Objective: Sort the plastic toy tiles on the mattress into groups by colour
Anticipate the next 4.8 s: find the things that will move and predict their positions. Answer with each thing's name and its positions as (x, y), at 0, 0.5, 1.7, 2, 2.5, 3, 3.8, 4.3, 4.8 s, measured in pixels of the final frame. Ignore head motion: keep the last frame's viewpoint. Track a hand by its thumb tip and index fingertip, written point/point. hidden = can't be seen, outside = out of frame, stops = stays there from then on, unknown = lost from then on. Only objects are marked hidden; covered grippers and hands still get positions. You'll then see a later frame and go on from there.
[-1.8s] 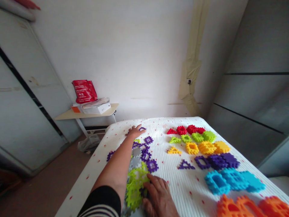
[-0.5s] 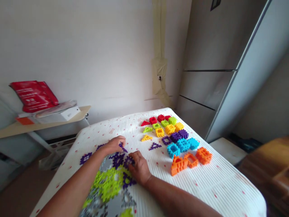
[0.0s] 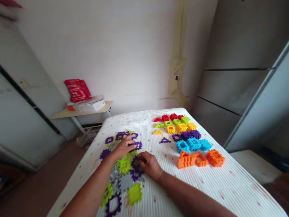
purple square window tile: (138, 145) (133, 153) (140, 153) (139, 155) (140, 157) (169, 132) (190, 131) (186, 134) (186, 134)
left hand: (136, 146)/(135, 145) (129, 152)/(132, 155) (134, 154)/(134, 151) (135, 155)/(135, 152) (136, 155)/(135, 152) (129, 152)/(129, 149) (130, 153)/(129, 151) (130, 154)/(130, 152) (140, 165)/(139, 158)
right hand: (141, 162)/(137, 159) (144, 160)/(144, 154) (142, 160)/(144, 151) (143, 161)/(143, 150) (141, 164)/(140, 151) (172, 138)/(170, 129) (191, 136)/(187, 132) (188, 130)/(186, 129) (153, 177)/(152, 182)

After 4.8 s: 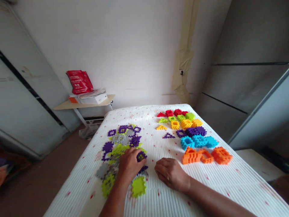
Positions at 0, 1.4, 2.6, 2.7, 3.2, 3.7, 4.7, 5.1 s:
purple square window tile: (141, 157) (154, 155) (169, 144) (182, 132) (195, 128) (192, 130) stops
left hand: (143, 158)/(142, 152) (148, 154)/(146, 142) (145, 150)/(140, 139) (144, 149)/(139, 139) (144, 149)/(141, 140) (143, 148)/(140, 140) (136, 153)/(136, 145) (134, 153)/(135, 150)
right hand: (157, 171)/(156, 175) (160, 159)/(160, 154) (173, 152)/(171, 137) (184, 139)/(184, 125) (198, 131)/(193, 122) (196, 129)/(193, 123) (154, 169)/(155, 173) (154, 169)/(155, 172)

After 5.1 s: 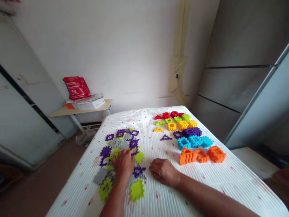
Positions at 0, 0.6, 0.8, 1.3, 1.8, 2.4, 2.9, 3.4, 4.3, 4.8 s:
purple square frame tile: (134, 150) (139, 148) (141, 148) (147, 154) (171, 129) (177, 134) stops
left hand: (132, 156)/(133, 153) (137, 153)/(138, 153) (140, 154)/(140, 154) (146, 158)/(146, 159) (144, 155)/(143, 146) (143, 154)/(142, 147) (145, 152)/(151, 150) (166, 138)/(170, 139) (171, 136)/(174, 137) (151, 132)/(154, 132)
right hand: (153, 171)/(153, 175) (153, 171)/(153, 175) (154, 167)/(152, 170) (152, 158)/(147, 151) (174, 133)/(172, 127) (179, 126)/(178, 122) (165, 177)/(168, 180) (167, 186)/(171, 189) (172, 187)/(177, 191) (174, 185)/(177, 192)

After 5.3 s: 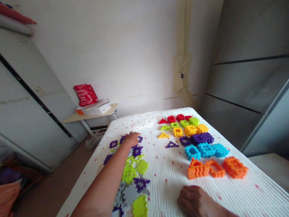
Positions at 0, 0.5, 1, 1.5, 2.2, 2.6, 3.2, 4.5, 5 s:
purple square frame tile: (139, 139) (158, 135) (186, 138) stops
purple square window tile: (123, 139) (123, 139) (123, 139) (123, 139) (123, 139) (124, 139) (149, 147) (199, 135) (198, 137)
left hand: (136, 141)/(141, 136) (155, 139)/(157, 132) (184, 143)/(184, 141) (185, 144)/(184, 143) (153, 136)/(154, 136) (127, 142)/(124, 141) (146, 147)/(146, 144) (155, 163)/(159, 154) (156, 164)/(159, 156)
right hand: (180, 205)/(186, 214) (180, 207)/(186, 211) (179, 206)/(185, 210) (179, 206)/(186, 209) (179, 205)/(186, 214) (179, 206)/(186, 214) (180, 206)/(185, 209) (203, 141)/(195, 132) (207, 139)/(196, 134)

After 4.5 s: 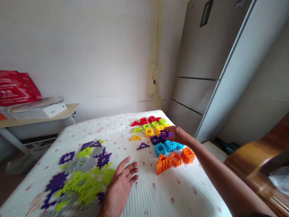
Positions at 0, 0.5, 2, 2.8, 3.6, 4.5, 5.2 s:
purple triangle tile: (96, 144) (96, 144) (96, 145) (132, 144) (143, 144) stops
left hand: (124, 168)/(129, 158) (125, 169)/(129, 160) (98, 148)/(98, 143) (129, 148)/(128, 144) (142, 148)/(142, 144) (96, 144)/(97, 142) (89, 150)/(86, 148)
right hand: (168, 138)/(163, 131) (171, 137)/(164, 133) (130, 204)/(137, 209) stops

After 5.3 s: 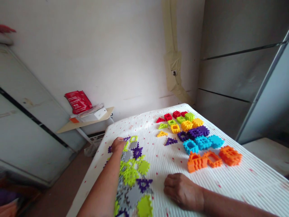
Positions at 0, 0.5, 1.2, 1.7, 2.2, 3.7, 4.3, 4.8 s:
purple triangle tile: (126, 139) (154, 134) (171, 140) stops
purple square frame tile: (137, 152) (137, 152) (137, 152) (137, 152) (137, 152) (136, 150) (148, 147) (156, 164)
left hand: (125, 143)/(123, 140) (150, 137)/(151, 133) (167, 142)/(170, 141) (168, 144)/(169, 141) (139, 143)/(138, 140) (130, 151)/(137, 146) (148, 149)/(150, 144) (152, 170)/(154, 161)

